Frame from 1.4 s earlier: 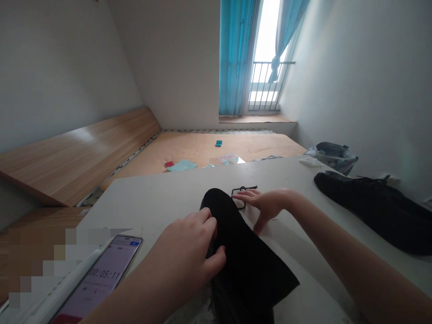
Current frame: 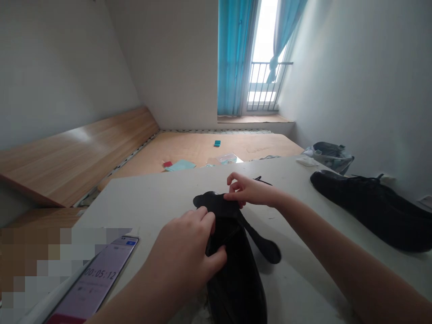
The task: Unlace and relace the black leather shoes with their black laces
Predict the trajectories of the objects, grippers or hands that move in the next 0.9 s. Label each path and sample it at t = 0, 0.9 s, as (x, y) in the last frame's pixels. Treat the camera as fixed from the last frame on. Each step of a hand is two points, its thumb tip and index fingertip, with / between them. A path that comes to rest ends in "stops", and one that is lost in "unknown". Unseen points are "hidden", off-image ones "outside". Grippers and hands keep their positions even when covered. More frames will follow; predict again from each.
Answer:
black leather shoe: (234, 265) (243, 263)
black insole: (243, 221) (263, 205)
left hand: (218, 241)/(212, 239) (208, 230)/(222, 238)
right hand: (221, 199)/(226, 194) (229, 179)/(232, 185)

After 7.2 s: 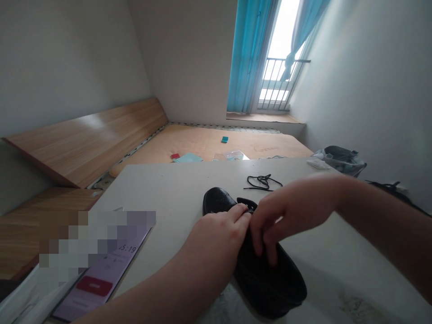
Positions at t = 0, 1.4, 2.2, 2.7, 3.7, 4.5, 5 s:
black leather shoe: (257, 258) (259, 248) (257, 248) (257, 248) (261, 255) (259, 251) (252, 246)
black shoelace: (262, 183) (263, 193) (225, 159) (256, 194) (284, 225) (276, 214) (248, 178)
left hand: (236, 236)/(253, 221) (246, 219)/(257, 202) (188, 159)/(195, 144) (225, 183)/(235, 168) (249, 219)/(251, 213) (249, 197)/(248, 203) (226, 149)/(237, 115)
right hand: (275, 234)/(272, 253) (259, 153)/(253, 157) (304, 144)/(301, 148) (280, 160)/(278, 163) (258, 214)/(264, 217) (255, 205)/(252, 207) (311, 156)/(315, 185)

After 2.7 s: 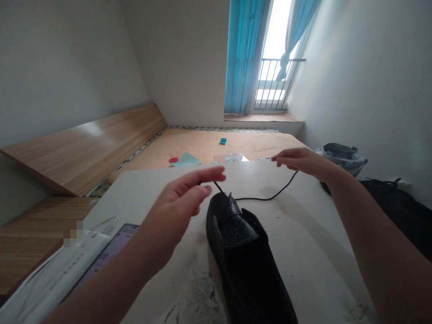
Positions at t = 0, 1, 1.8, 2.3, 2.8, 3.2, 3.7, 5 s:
black leather shoe: (244, 259) (255, 264) (251, 262) (242, 257) (242, 257) (242, 257) (239, 257) (242, 253)
black shoelace: (250, 198) (280, 230) (270, 220) (229, 186) (243, 210) (206, 206) (203, 204) (194, 199)
left hand: (212, 189)/(223, 172) (243, 225)/(246, 218) (241, 202)/(241, 208) (206, 154)/(216, 117) (189, 165)/(187, 138) (204, 174)/(203, 148) (206, 175)/(204, 150) (191, 191)/(190, 200)
right hand: (276, 161)/(274, 163) (253, 218)/(259, 221) (248, 210)/(247, 211) (296, 159)/(304, 191) (292, 133)/(279, 165) (220, 229)/(217, 231) (207, 237)/(204, 230) (204, 203)/(219, 214)

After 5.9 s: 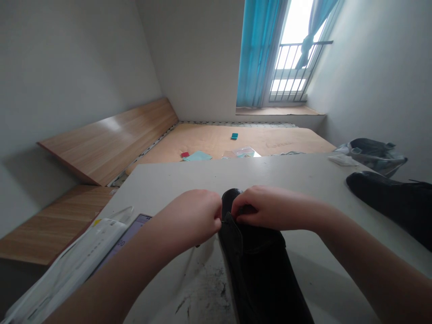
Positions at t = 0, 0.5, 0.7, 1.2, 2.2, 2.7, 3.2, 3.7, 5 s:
black shoelace: (199, 245) (200, 242) (200, 242) (226, 213) (272, 214) (277, 217) (282, 221) (265, 208) (268, 204)
left hand: (217, 220)/(213, 233) (216, 216)/(214, 228) (217, 218)/(212, 230) (221, 216)/(225, 217) (221, 198)/(216, 213) (227, 205)/(222, 220) (225, 198)/(225, 210) (228, 196)/(228, 207) (247, 173)/(256, 182)
right hand: (244, 219)/(235, 225) (241, 219)/(234, 225) (241, 219)/(233, 224) (240, 217)/(241, 222) (247, 197)/(253, 206) (252, 212)/(259, 213) (262, 222)/(271, 222) (242, 200)/(250, 203) (253, 154)/(259, 177)

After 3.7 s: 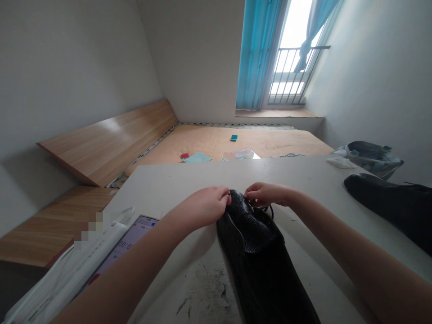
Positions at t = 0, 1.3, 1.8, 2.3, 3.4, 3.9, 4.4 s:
black shoelace: (265, 209) (268, 205) (258, 207) (270, 186) (291, 221) (287, 212) (286, 209)
left hand: (229, 198)/(229, 208) (247, 175)/(256, 183) (256, 179)/(259, 178) (265, 188)/(277, 184) (257, 191)/(278, 150) (262, 222)/(272, 205) (261, 233)/(272, 209)
right hand: (242, 201)/(250, 204) (254, 157)/(258, 178) (245, 157)/(250, 174) (240, 179)/(243, 178) (301, 140)/(315, 188) unknown

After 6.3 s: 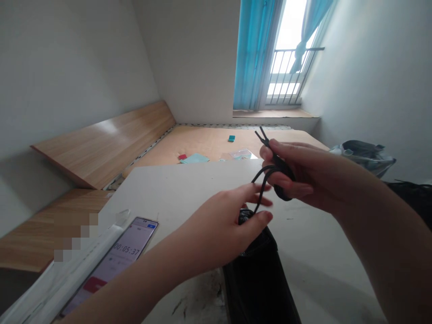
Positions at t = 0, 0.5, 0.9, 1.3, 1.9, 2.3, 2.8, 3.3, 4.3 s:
black shoelace: (268, 171) (250, 195) (244, 209) (245, 208) (243, 213) (241, 212) (273, 225) (274, 227) (269, 229)
left hand: (270, 210)/(274, 197) (228, 150)/(229, 180) (150, 109)/(152, 127) unknown
right hand: (265, 140)/(267, 161) (307, 121)/(312, 126) (305, 128)/(299, 136) (275, 164)/(277, 168) (266, 215)/(272, 217) (266, 221)/(269, 223) (264, 221)/(268, 222) (267, 222)/(270, 225) (261, 224)/(265, 225)

